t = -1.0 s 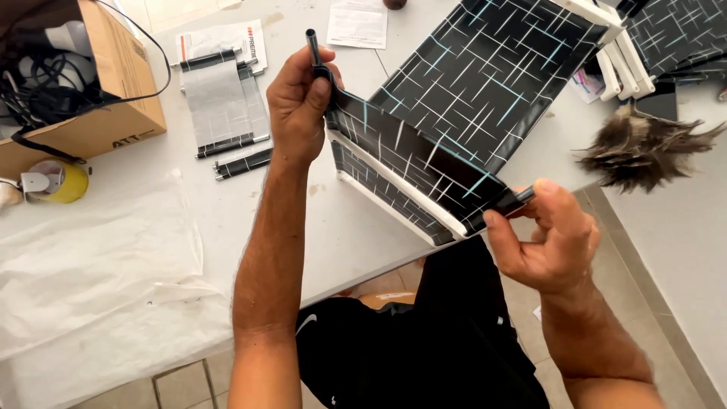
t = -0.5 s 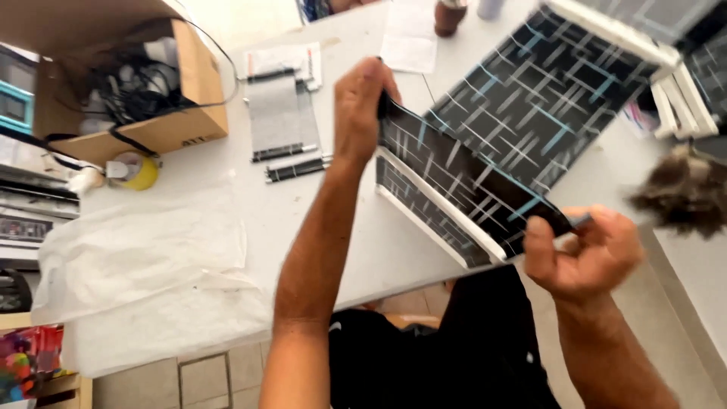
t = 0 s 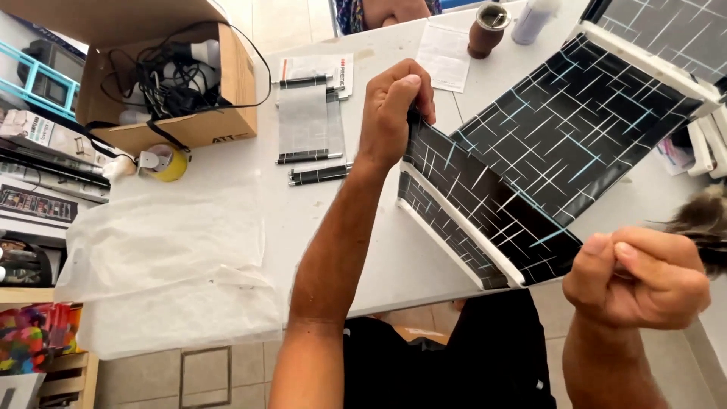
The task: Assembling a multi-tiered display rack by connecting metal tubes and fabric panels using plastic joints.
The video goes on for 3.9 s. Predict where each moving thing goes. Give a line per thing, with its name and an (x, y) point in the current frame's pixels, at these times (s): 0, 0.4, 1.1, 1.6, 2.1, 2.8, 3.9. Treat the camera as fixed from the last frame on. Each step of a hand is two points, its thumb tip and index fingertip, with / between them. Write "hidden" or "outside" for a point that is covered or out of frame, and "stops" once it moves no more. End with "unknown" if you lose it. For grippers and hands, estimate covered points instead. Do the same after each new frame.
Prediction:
black patterned fabric rack with white joints: (537, 159) (533, 146) (544, 161) (538, 164) (539, 168) (537, 169) (530, 144)
left hand: (416, 83)/(427, 109) (420, 79)/(431, 112) (417, 122)/(426, 68) (412, 119)/(428, 81) (414, 130)/(419, 76) (414, 120)/(422, 80) (435, 224)/(435, 208)
right hand: (607, 241)/(632, 259) (599, 253)/(624, 275) (547, 265)/(610, 262) (547, 271)/(585, 276) (538, 270)/(604, 259) (540, 272)/(608, 258) (510, 269)/(520, 245)

